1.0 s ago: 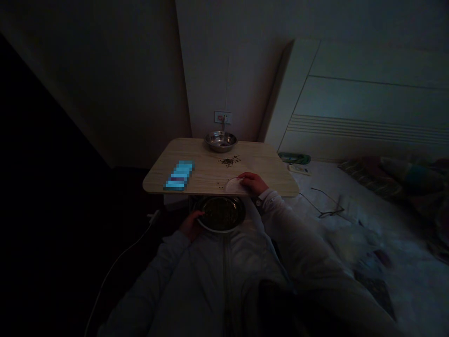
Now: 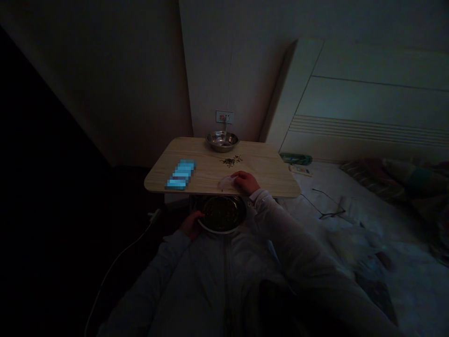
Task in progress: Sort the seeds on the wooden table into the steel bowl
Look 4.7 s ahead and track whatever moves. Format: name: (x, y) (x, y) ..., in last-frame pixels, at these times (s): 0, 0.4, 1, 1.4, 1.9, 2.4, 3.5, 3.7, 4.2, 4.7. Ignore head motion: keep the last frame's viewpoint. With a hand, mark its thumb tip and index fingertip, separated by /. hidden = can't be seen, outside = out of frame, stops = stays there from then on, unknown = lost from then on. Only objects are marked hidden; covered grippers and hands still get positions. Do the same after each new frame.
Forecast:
clear plastic scraper: (226, 183) (226, 185) (226, 183) (227, 177) (226, 178) (226, 179) (218, 180) (215, 184) (227, 176) (222, 184)
right hand: (234, 181)/(230, 178) (234, 182)/(229, 180) (234, 182)/(229, 179) (236, 179)/(231, 173) (236, 179)/(231, 174) (236, 180)/(230, 176) (227, 182)/(222, 177) (223, 185)/(219, 180) (233, 179)/(231, 174) (228, 188)/(227, 182)

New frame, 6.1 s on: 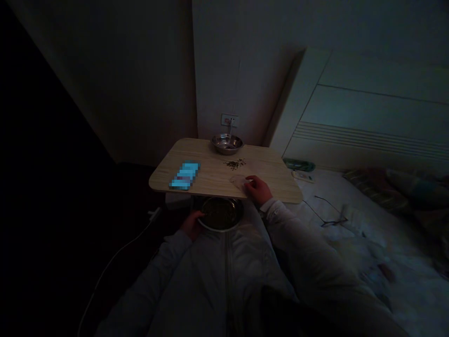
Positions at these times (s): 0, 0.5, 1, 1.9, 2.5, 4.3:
clear plastic scraper: (239, 181) (239, 180) (236, 181) (231, 186) (221, 184) (259, 174)
right hand: (244, 185)/(243, 182) (246, 183)/(245, 180) (243, 184)/(242, 181) (238, 189)/(237, 185) (228, 187)/(227, 184) (266, 177)/(264, 177)

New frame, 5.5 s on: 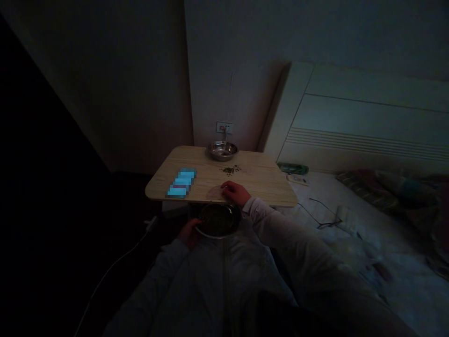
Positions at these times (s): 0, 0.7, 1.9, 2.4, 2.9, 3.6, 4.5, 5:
clear plastic scraper: (215, 192) (221, 186) (234, 170) hidden hidden (223, 177) (219, 189) (229, 179)
small heap of green seeds: (229, 170) (229, 170) (229, 170) (228, 170) (227, 172) (224, 179) (220, 191) (220, 190)
right hand: (223, 192)/(220, 190) (229, 186)/(229, 183) (239, 173)/(235, 170) (232, 176)/(228, 171) (230, 175)/(225, 172) (230, 184)/(223, 180) (227, 195)/(220, 192) (237, 181)/(231, 178)

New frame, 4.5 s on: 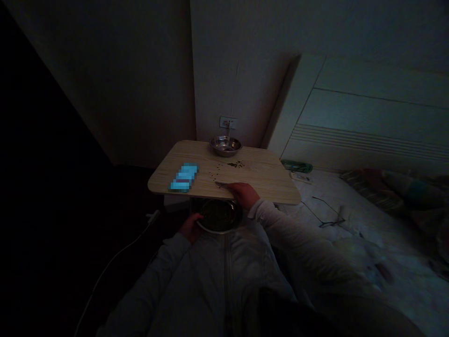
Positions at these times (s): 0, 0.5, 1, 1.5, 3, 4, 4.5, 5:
clear plastic scraper: (222, 184) (232, 174) (243, 183) (245, 184) (242, 181) (240, 183) stops
steel bowl of green seeds: (219, 214) (219, 215) (220, 217) (226, 221) stops
left hand: (204, 217)/(207, 210) (204, 217)/(206, 211) (205, 218)/(208, 209) (211, 219)/(215, 210) stops
right hand: (230, 191)/(223, 188) (240, 177)/(234, 174) (254, 183)/(250, 181) (254, 185)/(250, 182) (249, 178)/(245, 179) (249, 179)/(244, 181) stops

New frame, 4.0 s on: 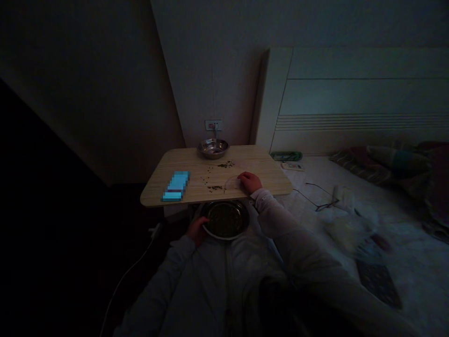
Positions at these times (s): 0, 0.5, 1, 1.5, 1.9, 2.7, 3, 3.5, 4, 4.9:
clear plastic scraper: (232, 183) (231, 184) (233, 184) (229, 185) (226, 187) (226, 187) (226, 188) (229, 189) stops
right hand: (240, 178)/(236, 179) (239, 179)/(235, 181) (238, 180)/(235, 182) (237, 182)/(232, 183) (234, 184)/(230, 185) (235, 184)/(229, 184) (235, 184)/(229, 184) (234, 185)/(229, 186) (233, 185)/(231, 188) (235, 183)/(233, 186)

